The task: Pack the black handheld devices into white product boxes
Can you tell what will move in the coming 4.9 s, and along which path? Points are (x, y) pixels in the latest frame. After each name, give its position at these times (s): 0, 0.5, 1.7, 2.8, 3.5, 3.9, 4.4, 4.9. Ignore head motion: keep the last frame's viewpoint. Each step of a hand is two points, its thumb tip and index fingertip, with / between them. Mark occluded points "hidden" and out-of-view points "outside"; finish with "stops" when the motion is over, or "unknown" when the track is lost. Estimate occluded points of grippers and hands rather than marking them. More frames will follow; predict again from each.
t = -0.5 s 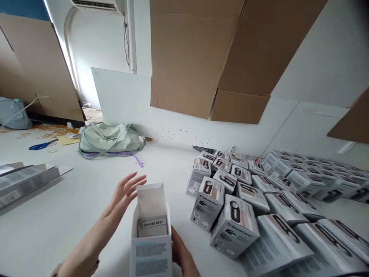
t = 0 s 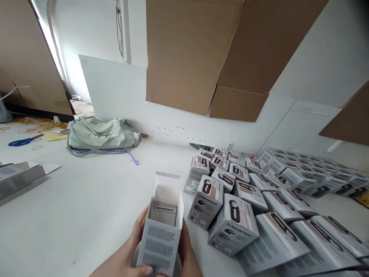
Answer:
white product box: (160, 237) (161, 244) (162, 241) (161, 241) (160, 240) (134, 219) (130, 216) (134, 217)
black handheld device: hidden hidden hidden hidden (176, 147) (176, 147) (178, 158) (164, 162)
left hand: (147, 266)/(151, 207) (153, 273)/(150, 212) (150, 267)/(151, 208) (149, 267)/(151, 208) (150, 256)/(150, 208) (132, 215)/(115, 198) (128, 217)/(101, 199) (126, 220)/(106, 199)
right hand: outside/(174, 214) outside/(171, 218) outside/(171, 215) outside/(172, 214) (166, 273)/(174, 215) (168, 231)/(169, 209) (167, 162)/(173, 154) (164, 158)/(168, 154)

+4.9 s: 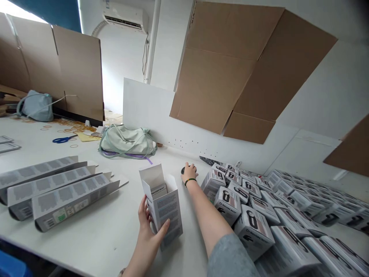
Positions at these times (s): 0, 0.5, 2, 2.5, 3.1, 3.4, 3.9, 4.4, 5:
white product box: (165, 213) (174, 215) (190, 220) (222, 190) stops
white product box: (74, 202) (74, 202) (74, 202) (74, 202) (82, 199) (173, 230) (175, 242) (174, 245) (178, 237)
black handheld device: (186, 170) (194, 162) hidden hidden hidden hidden hidden hidden hidden
left hand: (165, 212)/(144, 194) (171, 221)/(153, 197) (173, 226)/(173, 206) (167, 233)/(174, 221) (131, 181)/(129, 185) (178, 218)/(177, 204) (175, 187)/(176, 184) (179, 189)/(176, 183) (187, 223)/(183, 197)
right hand: (183, 167)/(187, 164) (208, 154)/(203, 149) (192, 253)/(180, 222) (187, 252)/(179, 252) (177, 261)/(171, 257) (171, 267)/(192, 213) (207, 273)/(189, 217) (205, 273)/(188, 219) (198, 251)/(196, 212)

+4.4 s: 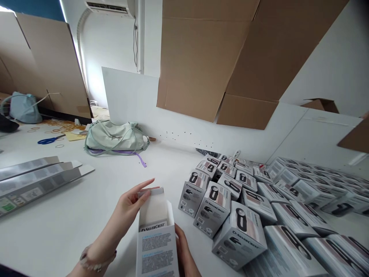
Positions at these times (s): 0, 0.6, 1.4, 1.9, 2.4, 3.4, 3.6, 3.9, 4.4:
white product box: (157, 246) (163, 236) stops
left hand: (152, 189)/(155, 182) (157, 229)/(162, 196) unknown
right hand: outside/(166, 221) (168, 262)/(178, 211) (168, 258)/(178, 213) stops

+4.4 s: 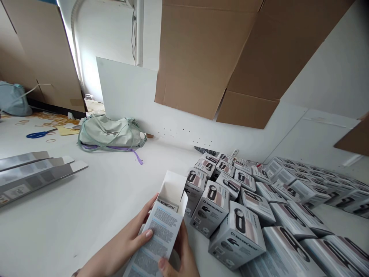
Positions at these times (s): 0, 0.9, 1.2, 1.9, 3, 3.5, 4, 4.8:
white product box: (157, 237) (157, 237) (157, 237) (157, 236) (112, 199) (121, 202) (126, 207) (151, 229)
black handheld device: hidden hidden hidden (184, 145) (184, 145) (176, 158) (151, 134) (142, 228)
left hand: (153, 225)/(157, 195) (153, 224)/(157, 195) (152, 225)/(157, 196) (153, 224)/(158, 195) (117, 191)/(87, 183) (124, 199)/(101, 182) (126, 197)/(113, 179) (146, 233)/(150, 206)
right hand: (164, 262)/(176, 212) (162, 260)/(175, 212) (162, 260)/(175, 213) (163, 260)/(175, 213) (158, 170)/(163, 158) (170, 162)/(176, 159) (164, 127)/(169, 125) (167, 197)/(172, 172)

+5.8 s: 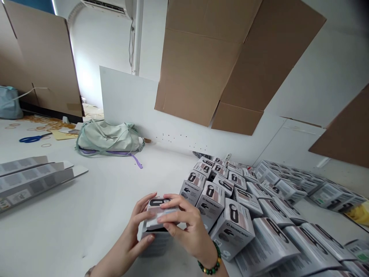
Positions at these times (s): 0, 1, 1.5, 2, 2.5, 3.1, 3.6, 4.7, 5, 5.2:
white product box: (160, 225) (216, 237) stops
white product box: (33, 185) (33, 185) (33, 185) (104, 197) (154, 237) (150, 233) (149, 235) (159, 231) stops
left hand: (150, 231)/(156, 215) (165, 240)/(174, 230) (66, 170)/(57, 158) (115, 189)/(113, 185) (146, 176)/(147, 168) (154, 180)/(158, 180) (153, 178)/(155, 182) (161, 212)/(166, 183) stops
right hand: (163, 224)/(154, 222) (166, 236)/(157, 239) (171, 240)/(160, 251) (147, 259)/(151, 225) (155, 271)/(163, 217) (152, 274)/(158, 219) (151, 273)/(159, 217) (161, 243)/(174, 211) stops

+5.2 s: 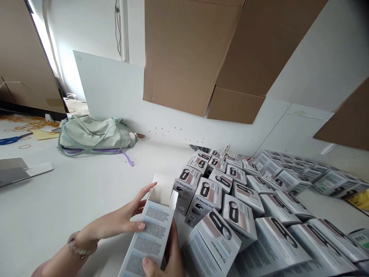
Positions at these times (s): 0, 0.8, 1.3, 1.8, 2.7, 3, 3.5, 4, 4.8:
left hand: (145, 222)/(156, 183) (136, 236)/(151, 181) (134, 249)/(150, 180) (136, 242)/(153, 183) (141, 231)/(157, 183) unknown
right hand: (144, 258)/(165, 214) (138, 269)/(166, 215) (142, 270)/(166, 215) (142, 269)/(165, 216) (146, 265)/(166, 219) (145, 262)/(167, 219) stops

